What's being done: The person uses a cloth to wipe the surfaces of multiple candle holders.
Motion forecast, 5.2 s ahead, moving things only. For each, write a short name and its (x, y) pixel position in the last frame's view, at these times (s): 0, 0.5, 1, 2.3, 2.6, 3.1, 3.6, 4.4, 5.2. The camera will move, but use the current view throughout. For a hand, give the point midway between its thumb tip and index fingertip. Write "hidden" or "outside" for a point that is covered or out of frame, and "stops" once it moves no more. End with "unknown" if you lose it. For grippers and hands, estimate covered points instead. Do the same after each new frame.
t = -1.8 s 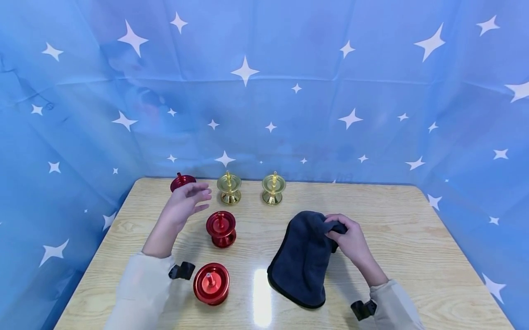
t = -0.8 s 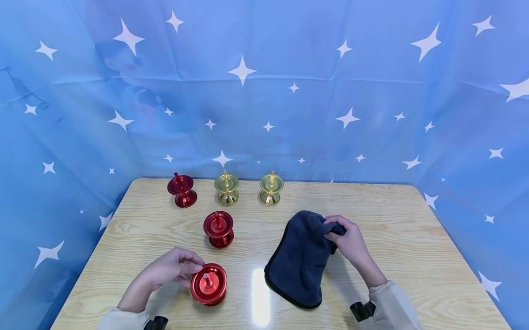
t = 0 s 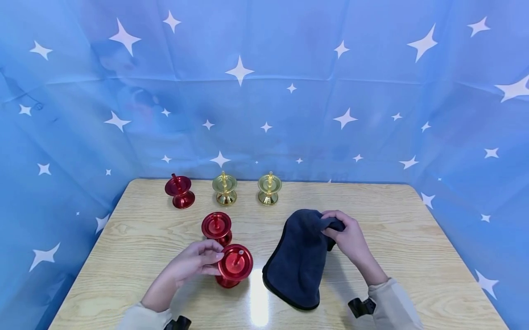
red metal candle holder: (234, 266) (264, 237) (273, 228) (276, 236) (277, 237) (279, 237) (280, 237) (278, 242) (278, 242)
dark navy cloth: (298, 257) (301, 239) (292, 245) (293, 249) (293, 249) (294, 248) (299, 246) (297, 254) (297, 254)
left hand: (230, 256) (260, 230) (274, 220) (284, 229) (285, 228) (283, 229) (279, 229) (284, 228) (286, 230)
right hand: (328, 224) (322, 216) (302, 228) (295, 230) (296, 229) (299, 226) (313, 218) (295, 236) (298, 234)

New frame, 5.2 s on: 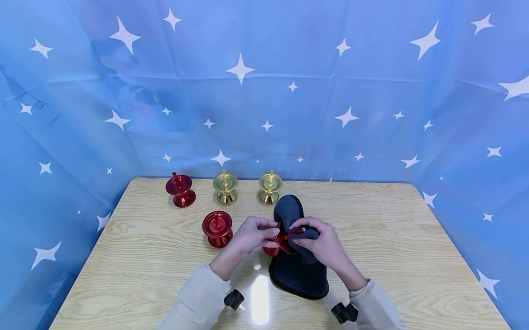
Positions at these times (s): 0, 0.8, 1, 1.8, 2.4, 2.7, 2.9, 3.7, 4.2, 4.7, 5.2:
red metal candle holder: (279, 241) (281, 235) (280, 234) (277, 230) (283, 248) (278, 234) (279, 234) (279, 236) (282, 240) (281, 246) (279, 231)
dark navy cloth: (298, 253) (301, 250) (300, 253) (295, 254) (298, 257) (297, 258) (294, 259) (294, 256) (292, 259) (295, 262) (287, 259)
right hand: (299, 233) (317, 216) (310, 224) (298, 239) (302, 243) (302, 238) (302, 241) (303, 236) (306, 237) (300, 235) (302, 236)

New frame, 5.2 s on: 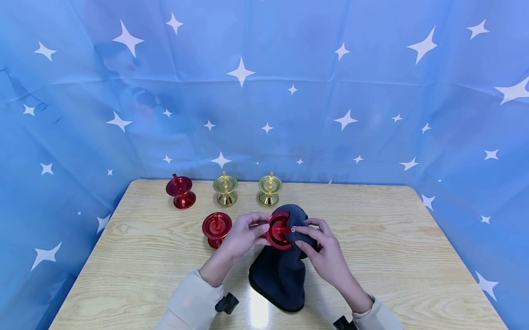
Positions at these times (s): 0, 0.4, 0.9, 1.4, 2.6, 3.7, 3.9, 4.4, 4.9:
red metal candle holder: (279, 232) (281, 243) (278, 230) (281, 243) (278, 232) (285, 256) (283, 250) (269, 222) (279, 227)
dark navy cloth: (287, 259) (286, 263) (280, 261) (283, 264) (285, 267) (288, 273) (291, 269) (291, 266) (289, 271)
left hand: (278, 224) (281, 232) (276, 227) (283, 229) (276, 228) (286, 243) (284, 238) (265, 214) (278, 220)
right hand: (301, 237) (300, 234) (299, 235) (304, 237) (301, 237) (305, 239) (304, 237) (314, 235) (306, 236)

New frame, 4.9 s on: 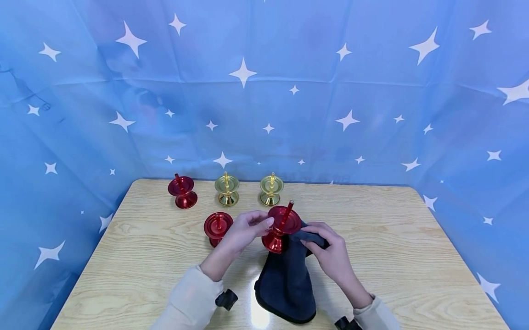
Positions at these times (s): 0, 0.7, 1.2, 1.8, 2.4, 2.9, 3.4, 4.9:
dark navy cloth: (290, 271) (288, 270) (290, 270) (290, 260) (289, 261) (291, 264) (291, 263) (288, 266)
left hand: (280, 220) (284, 221) (287, 229) (285, 224) (285, 226) (288, 228) stops

